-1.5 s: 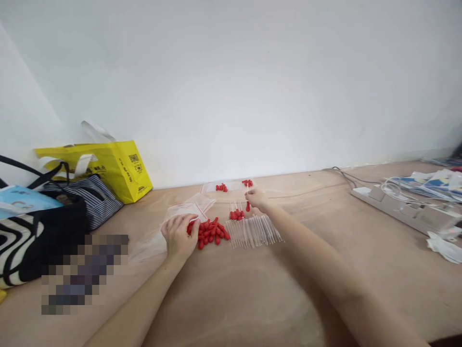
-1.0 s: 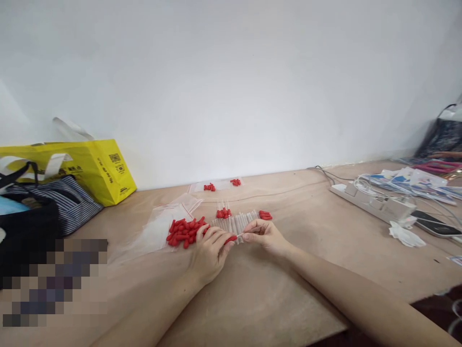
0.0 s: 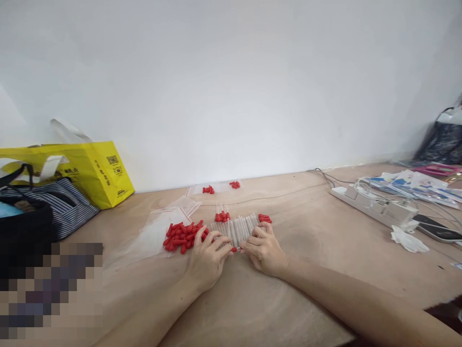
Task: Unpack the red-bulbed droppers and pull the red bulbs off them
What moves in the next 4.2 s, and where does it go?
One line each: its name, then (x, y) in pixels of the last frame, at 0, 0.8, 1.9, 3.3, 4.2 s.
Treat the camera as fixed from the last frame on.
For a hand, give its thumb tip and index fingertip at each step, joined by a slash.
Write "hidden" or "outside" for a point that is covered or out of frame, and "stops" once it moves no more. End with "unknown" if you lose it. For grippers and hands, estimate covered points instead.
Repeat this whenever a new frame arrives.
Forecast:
red rubber dropper bulb: (233, 250) (231, 250) (166, 220) hidden hidden
left hand: (232, 249)/(234, 252) (225, 249)/(231, 252) (166, 223)/(165, 220) (166, 222)/(163, 220) (226, 241)/(230, 241)
right hand: (243, 249)/(243, 250) (242, 249)/(241, 250) (250, 214)/(250, 209) unknown

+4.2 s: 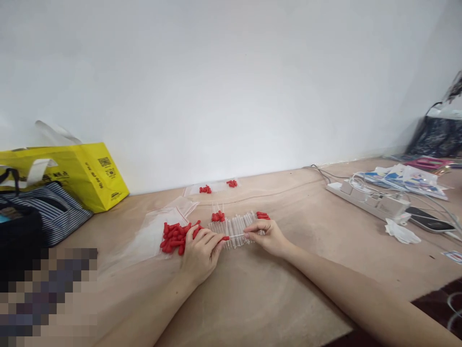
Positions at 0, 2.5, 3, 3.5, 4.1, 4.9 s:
left hand: (224, 241)/(227, 241) (157, 230)/(156, 240) (155, 228)/(152, 234) (169, 228)/(167, 229) (223, 247)/(227, 245) (226, 246)/(230, 244)

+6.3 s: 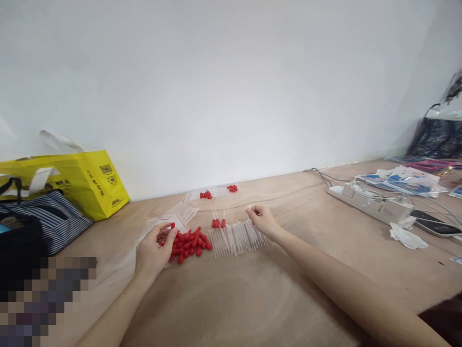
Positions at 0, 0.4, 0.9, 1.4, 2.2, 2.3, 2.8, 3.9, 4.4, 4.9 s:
red rubber dropper bulb: (172, 226) (161, 229) (156, 231) hidden hidden hidden hidden hidden hidden hidden
red rubber dropper bulb: (223, 224) (223, 224) (223, 224) (223, 225) (234, 232) (232, 241) (229, 248) (231, 256) (201, 243) (160, 228)
clear glass dropper tube: hidden hidden hidden hidden (247, 225) (245, 234) (241, 245) (239, 255) (256, 226) hidden
left hand: (174, 229)/(172, 225) (165, 230)/(157, 229) (159, 232)/(154, 234) (154, 236)/(153, 242) (189, 236)/(189, 231) (216, 247)/(217, 237) (226, 248)/(231, 249) (225, 257)/(230, 262) (202, 249)/(206, 243) (162, 232)/(159, 226)
right hand: (249, 212)/(246, 214) (229, 224)/(227, 219) (231, 221)/(231, 218) (223, 221)/(224, 215) (246, 219)/(249, 220) (248, 229)/(250, 229) (242, 246)/(241, 245) (242, 255)/(240, 257) (260, 227)/(257, 231) (245, 218)/(243, 212)

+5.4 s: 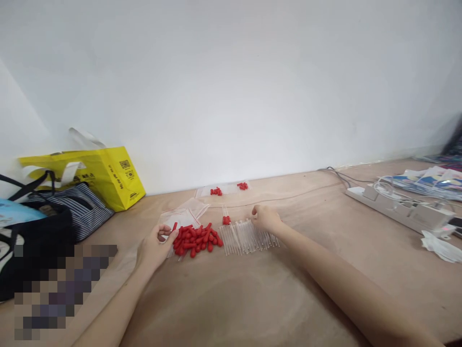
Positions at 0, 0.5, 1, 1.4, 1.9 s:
red-bulbed dropper: (229, 220) (229, 220) (230, 218) (243, 209) (241, 244)
left hand: (177, 231)/(170, 231) (169, 229)/(166, 231) (173, 231)/(171, 234) (190, 232)/(189, 231) (236, 245)/(240, 240)
right hand: (255, 221)/(253, 216) (228, 210)/(231, 211) (220, 201)/(222, 202) (247, 198)/(248, 205) (252, 238)/(252, 236)

